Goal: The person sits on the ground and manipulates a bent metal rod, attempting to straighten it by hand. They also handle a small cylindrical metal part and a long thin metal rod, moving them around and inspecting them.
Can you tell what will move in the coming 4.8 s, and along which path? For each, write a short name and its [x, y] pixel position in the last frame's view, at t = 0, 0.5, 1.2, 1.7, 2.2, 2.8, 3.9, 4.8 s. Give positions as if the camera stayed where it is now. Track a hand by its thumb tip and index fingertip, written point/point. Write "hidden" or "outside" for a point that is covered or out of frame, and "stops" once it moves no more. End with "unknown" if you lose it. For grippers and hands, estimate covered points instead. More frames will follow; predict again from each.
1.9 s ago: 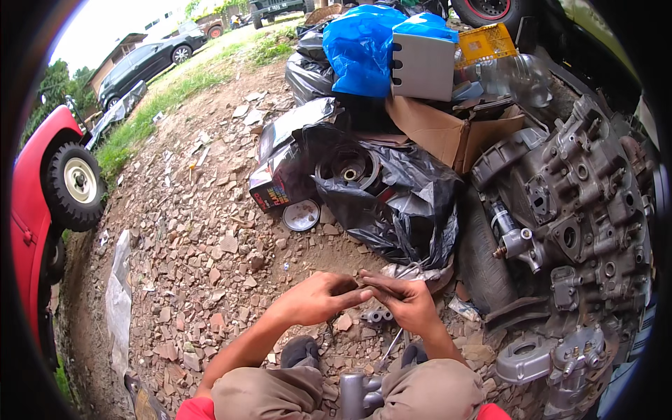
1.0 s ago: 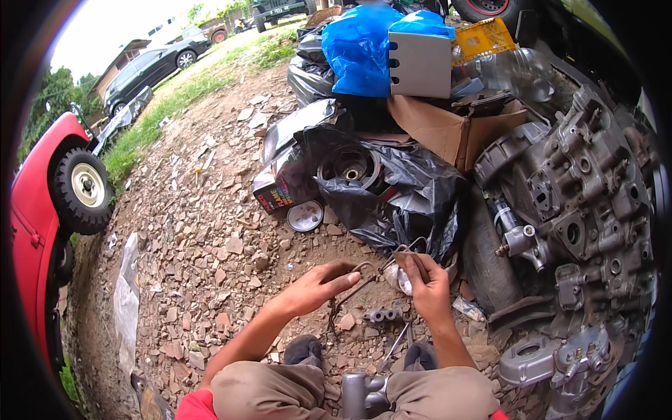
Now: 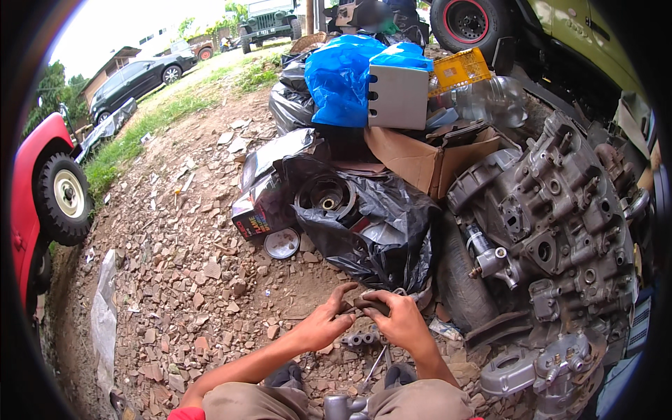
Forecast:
bent metal pipe assembly: [355, 309] [358, 316] [359, 319] [359, 319] [362, 321] [352, 318] [353, 320] [354, 325]
small brown piece of sandpaper: [365, 303] [375, 312] [371, 312] [372, 312] [375, 318] [362, 306] [367, 310] [368, 326]
left hand: [353, 318]/[354, 285] [355, 326]/[359, 292] [358, 335]/[363, 296] [356, 333]/[360, 294] [359, 339]/[363, 298] [356, 333]/[354, 287] [350, 338]/[358, 289] [347, 355]/[362, 302]
right hand: [368, 310]/[365, 298] [372, 313]/[377, 310] [376, 311]/[368, 317] [374, 313]/[368, 321] [378, 314]/[367, 323] [365, 311]/[365, 307] [367, 318]/[365, 315] [379, 323]/[368, 332]

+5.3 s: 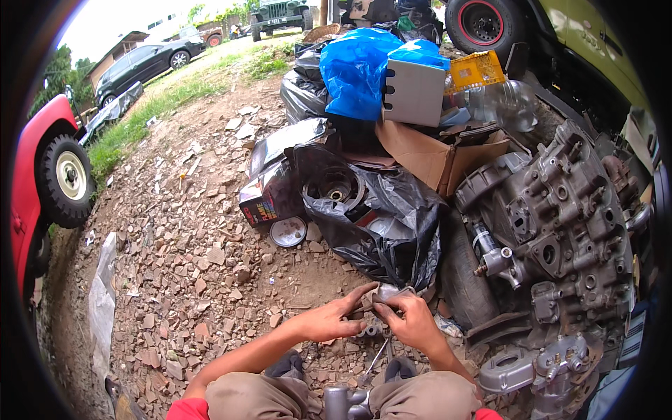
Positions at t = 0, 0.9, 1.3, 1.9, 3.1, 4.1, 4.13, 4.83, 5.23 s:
bent metal pipe assembly: [366, 312] [372, 312] [368, 306] [356, 307] [329, 307] [324, 296] [323, 297] [338, 302] [343, 300]
small brown piece of sandpaper: [371, 300] [383, 309] [383, 300] [405, 294] [360, 308] [295, 329] [290, 328] [312, 317] [322, 321]
left hand: [365, 330]/[372, 283] [374, 333]/[382, 288] [370, 321]/[373, 279] [343, 305]/[354, 271] [281, 288]/[317, 282] [297, 281]/[310, 265] [294, 281]/[309, 265] [269, 298]/[306, 282] [294, 296]/[327, 285]
right hand: [378, 305]/[381, 301] [399, 305]/[385, 317] [383, 303]/[384, 307] [412, 286]/[396, 290] [364, 308]/[358, 300] [304, 336]/[296, 320] [302, 335]/[295, 321] [318, 323]/[312, 312] [322, 323]/[321, 315]

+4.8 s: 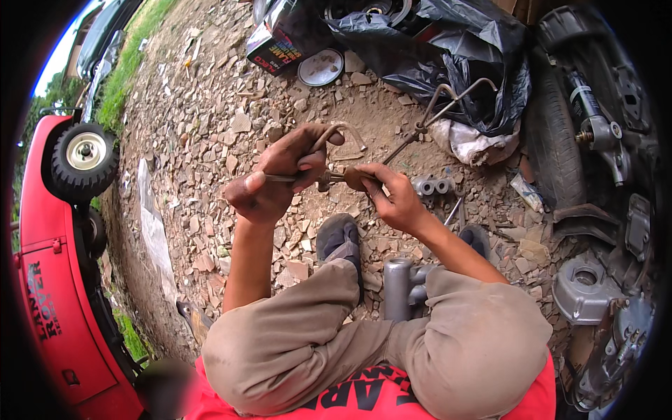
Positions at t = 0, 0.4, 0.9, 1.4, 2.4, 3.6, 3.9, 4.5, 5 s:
bent metal pipe assembly: [386, 160] [395, 156] [393, 155] [393, 154] [389, 155] [387, 155] [385, 155] [390, 151] [394, 137]
small brown piece of sandpaper: [357, 177] [371, 181] [373, 178] [376, 179] [373, 178] [367, 176] [369, 176] [365, 173] [361, 172]
left hand: [258, 179]/[334, 131] [296, 167]/[368, 130] [299, 165]/[371, 131] [302, 162]/[374, 131] [297, 161]/[369, 128] [307, 157]/[373, 123] stops
right hand: [366, 185]/[356, 170] [371, 184]/[368, 173] [371, 180]/[371, 173] [372, 180]/[372, 172] [370, 180]/[368, 171] [372, 179]/[369, 166] [375, 183]/[370, 170] [374, 179]/[367, 169] [366, 172]/[367, 164]

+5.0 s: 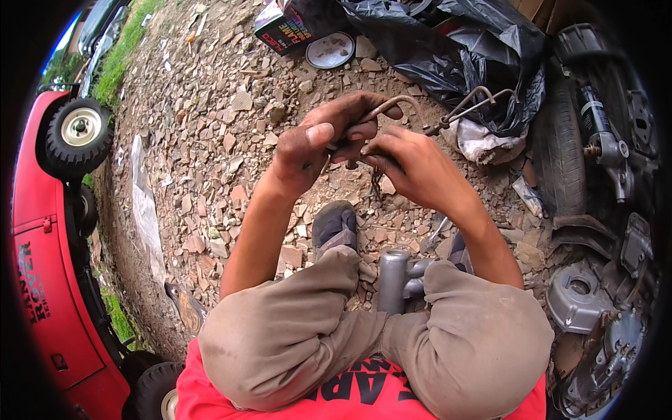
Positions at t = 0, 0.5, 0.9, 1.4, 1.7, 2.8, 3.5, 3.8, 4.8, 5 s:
bent metal pipe assembly: [418, 126] [416, 137] [417, 137] [417, 136] [418, 135] [416, 138] [413, 140] [417, 140] [421, 142] [422, 145]
left hand: [324, 136]/[388, 106] [320, 134]/[387, 106] [323, 129]/[389, 108] [319, 134]/[387, 106] [318, 133]/[388, 106] [320, 131]/[389, 106] [319, 124]/[385, 105] [325, 114]/[384, 101] [314, 116]/[380, 99] [319, 119]/[383, 100]

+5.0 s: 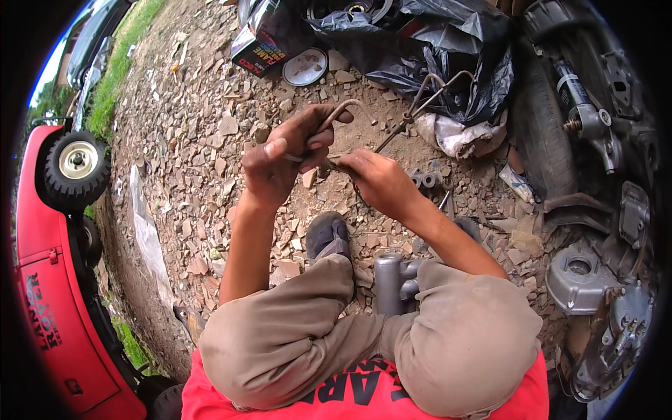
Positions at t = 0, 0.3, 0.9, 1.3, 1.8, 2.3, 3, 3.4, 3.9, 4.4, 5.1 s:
bent metal pipe assembly: [380, 147] [388, 145] [396, 141] [391, 142] [384, 146] [366, 152] [352, 154] [347, 153] [359, 146] [355, 148] [361, 154]
small brown piece of sandpaper: [339, 165] [340, 162] [354, 164] [365, 167] [361, 171] [356, 172] [348, 176] [328, 179] [339, 169] [342, 171] [361, 175]
left hand: [275, 139]/[344, 110] [280, 135]/[343, 107] [328, 129]/[370, 114] [344, 145]/[378, 120] [333, 150]/[375, 122] [319, 145]/[364, 119] [316, 120]/[351, 103] [307, 126]/[342, 103] [288, 139]/[337, 105] [285, 138]/[334, 106] [293, 137]/[344, 105]
right hand: [356, 171]/[344, 159] [356, 167]/[344, 156] [369, 173]/[355, 158] [369, 168]/[363, 160] [364, 173]/[359, 161] [360, 177]/[355, 165] [346, 178]/[343, 165] [334, 189]/[330, 179] [343, 181]/[341, 166] [345, 179]/[341, 167] [357, 177]/[357, 169]

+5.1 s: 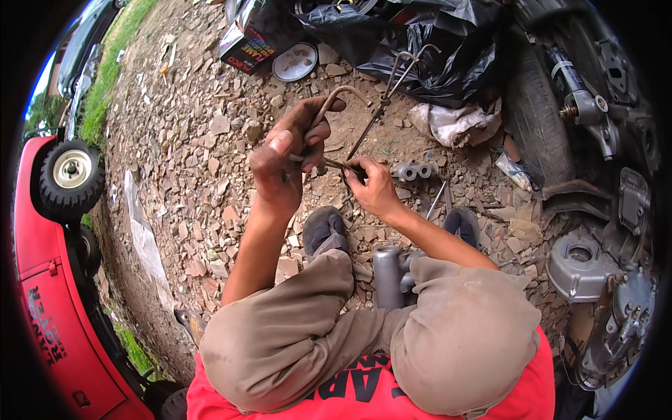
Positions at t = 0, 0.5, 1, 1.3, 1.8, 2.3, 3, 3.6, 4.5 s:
small brown piece of sandpaper: [355, 170] [348, 172] [357, 170] [349, 169] [338, 168] [332, 167] [339, 169] hidden hidden
left hand: [282, 135]/[334, 100] [286, 131]/[334, 100] [253, 126]/[311, 97] [282, 128]/[319, 100] [304, 130]/[319, 100] [289, 126]/[316, 98] [276, 119]/[311, 94] [258, 121]/[299, 95] [227, 124]/[281, 96]
right hand: [351, 173]/[351, 165] [342, 176]/[342, 167] [355, 171]/[355, 165] [345, 170]/[345, 165] [337, 173]/[336, 166] [336, 173]/[332, 163] [310, 214]/[335, 164] [305, 225]/[327, 157] [304, 221]/[324, 158]

